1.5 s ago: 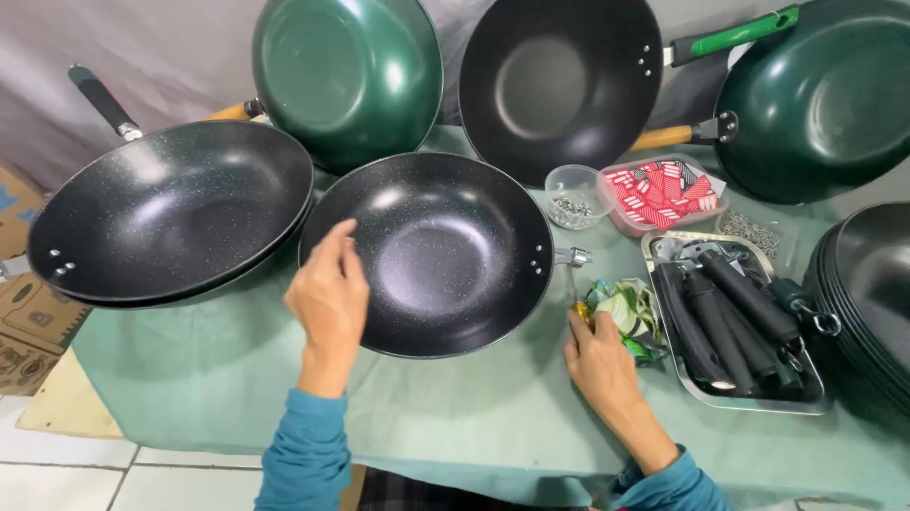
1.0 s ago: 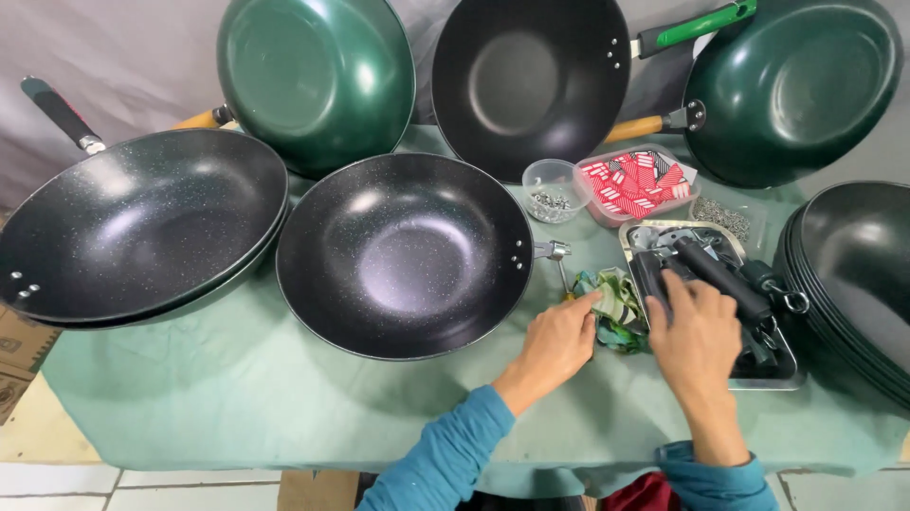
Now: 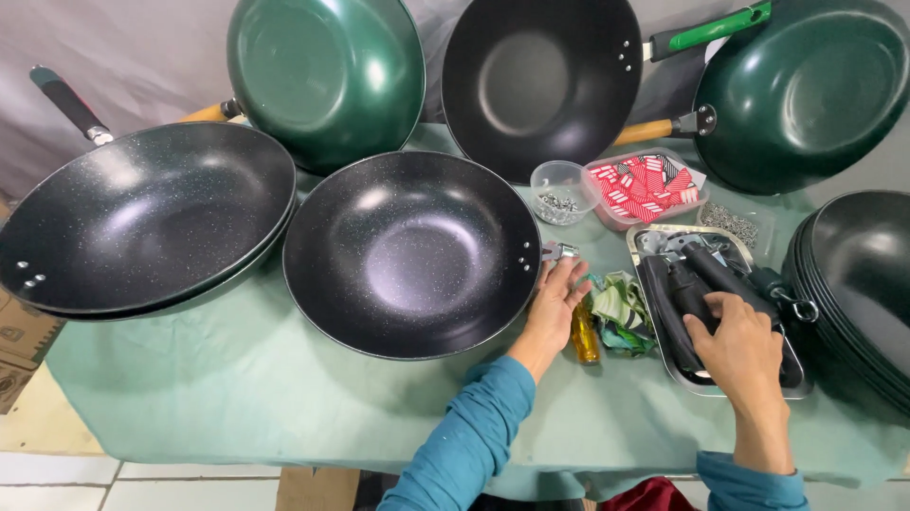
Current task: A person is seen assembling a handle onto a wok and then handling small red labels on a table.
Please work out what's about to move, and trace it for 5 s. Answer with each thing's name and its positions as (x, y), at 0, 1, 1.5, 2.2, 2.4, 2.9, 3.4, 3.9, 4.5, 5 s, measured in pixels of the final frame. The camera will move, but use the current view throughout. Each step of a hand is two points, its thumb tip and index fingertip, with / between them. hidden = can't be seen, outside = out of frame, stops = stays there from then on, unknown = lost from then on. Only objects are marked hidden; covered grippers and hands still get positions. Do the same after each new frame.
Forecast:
black handle grip: (691, 305) (624, 272) (621, 271) (618, 252) (618, 248) (623, 254) (618, 257) (616, 257) (611, 259) (609, 263)
left hand: (568, 261)/(564, 254) (550, 261)/(558, 250) (548, 255)/(559, 242) (549, 255)/(562, 241) (548, 256)/(561, 242) (552, 261)/(559, 246) stops
right hand: (690, 319)/(710, 304) (616, 284)/(612, 254) (619, 284)/(620, 251) (635, 276)/(623, 251) (638, 271)/(623, 248) (633, 280)/(622, 250) (630, 282)/(618, 256) (623, 282)/(617, 259) (615, 284)/(614, 259) (622, 287)/(626, 258)

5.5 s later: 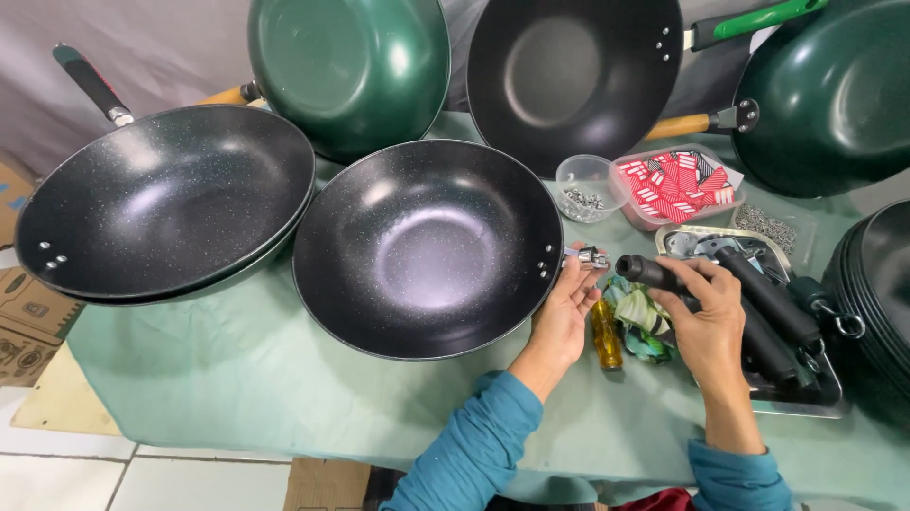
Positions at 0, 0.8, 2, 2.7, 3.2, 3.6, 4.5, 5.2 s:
green end cap with ring bolt: (812, 295) (812, 295) (812, 295) (827, 281) (788, 277) (795, 288) (747, 285) (778, 287)
left hand: (573, 259)/(580, 244) (575, 262)/(580, 247) (581, 270)/(575, 256) (585, 271)/(580, 257) (586, 271)/(582, 259) (587, 271)/(584, 265) (581, 271)/(579, 258) (692, 266)/(714, 277)
right hand: (655, 294)/(659, 263) (657, 272)/(642, 258) (728, 284)/(725, 260) (803, 290)/(800, 275) (781, 262)/(784, 257) (798, 283)/(784, 269) (720, 288)/(720, 277) (726, 288)/(722, 277)

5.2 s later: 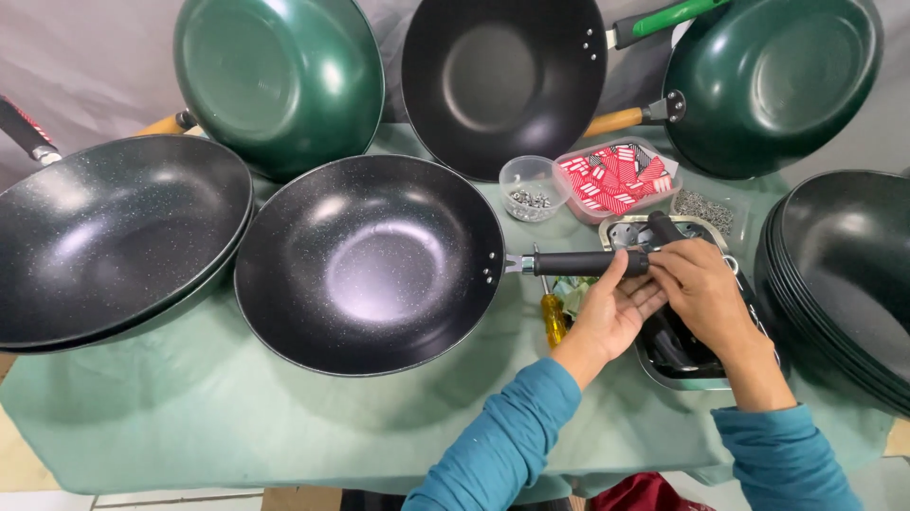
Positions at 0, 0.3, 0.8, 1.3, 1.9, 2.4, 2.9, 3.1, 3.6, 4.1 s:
green end cap with ring bolt: (697, 261) (695, 257) (671, 258) (659, 266) (664, 267) (661, 265) (655, 264) stops
left hand: (623, 249)/(646, 257) (620, 248)/(645, 251) (609, 254)/(627, 256) (600, 254)/(624, 262) (600, 257)/(620, 263) (598, 252)/(617, 252) (605, 258)/(622, 263) (607, 258)/(620, 265) (606, 260)/(616, 260) (610, 260)/(627, 262)
right hand: (655, 267)/(651, 257) (685, 250)/(676, 243) (683, 259)/(678, 238) (666, 271)/(667, 250) (683, 287)/(684, 250) (699, 283)/(680, 249) (686, 261)/(683, 246) (685, 266)/(683, 250) (680, 262)/(679, 258) (679, 269)/(669, 258)

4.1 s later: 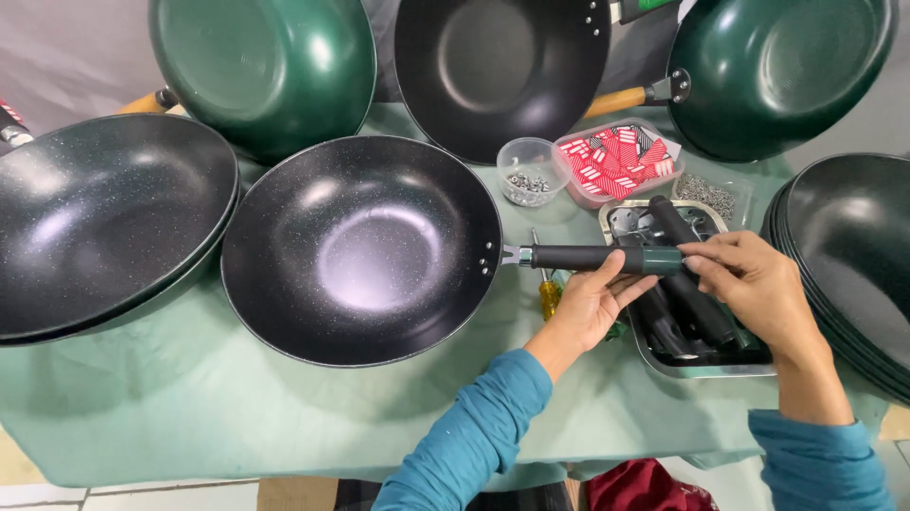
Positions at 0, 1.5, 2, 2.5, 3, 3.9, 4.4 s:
right hand: (692, 264)/(681, 251) (697, 260)/(685, 245) (696, 267)/(682, 256) (696, 273)/(684, 257) (694, 265)/(685, 255) (685, 247)/(690, 251) (685, 272)/(679, 249)

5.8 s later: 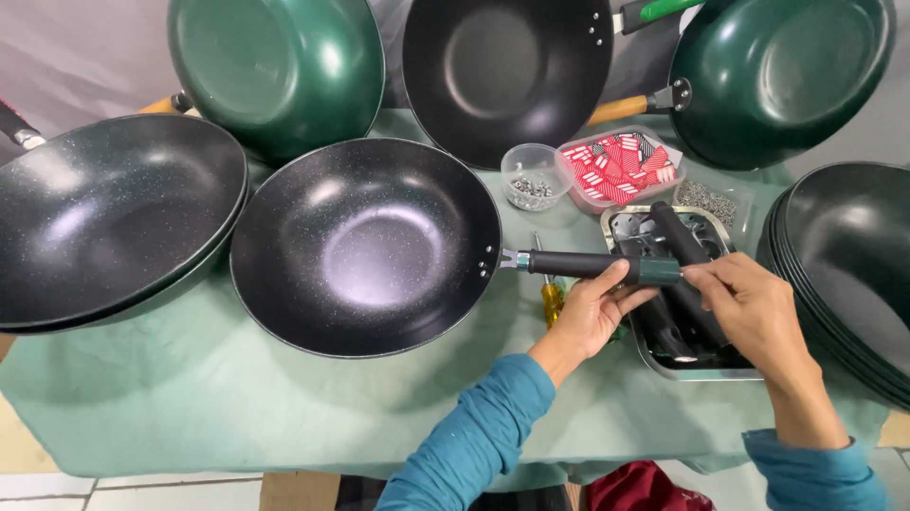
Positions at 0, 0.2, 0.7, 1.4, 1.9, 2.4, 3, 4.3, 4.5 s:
right hand: (696, 274)/(690, 286) (686, 259)/(681, 283) (692, 268)/(704, 291) (707, 279)/(696, 277) (686, 261)/(701, 289) (698, 272)/(708, 313) (690, 273)/(698, 276) (697, 291)/(690, 286) (690, 272)/(697, 306)

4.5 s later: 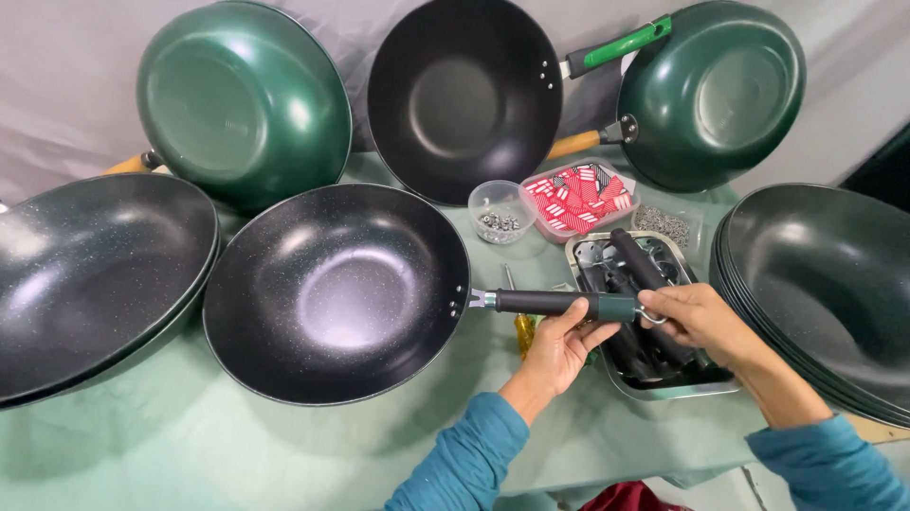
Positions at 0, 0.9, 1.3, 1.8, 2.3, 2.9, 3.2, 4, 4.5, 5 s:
left hand: (583, 300)/(596, 302) (585, 302)/(596, 304) (584, 300)/(596, 301) (586, 300)/(598, 301) (584, 298)/(595, 300) (533, 288)/(552, 289) (505, 284)/(522, 295) (505, 285)/(520, 294) stops
right hand: (641, 294)/(651, 327) (641, 296)/(658, 326) (648, 299)/(653, 320) (634, 290)/(660, 322) (649, 319)/(638, 303) (637, 301)/(635, 321) (639, 296)/(638, 298) (634, 292)/(656, 320) (640, 327)/(639, 289) (640, 309)/(635, 312)

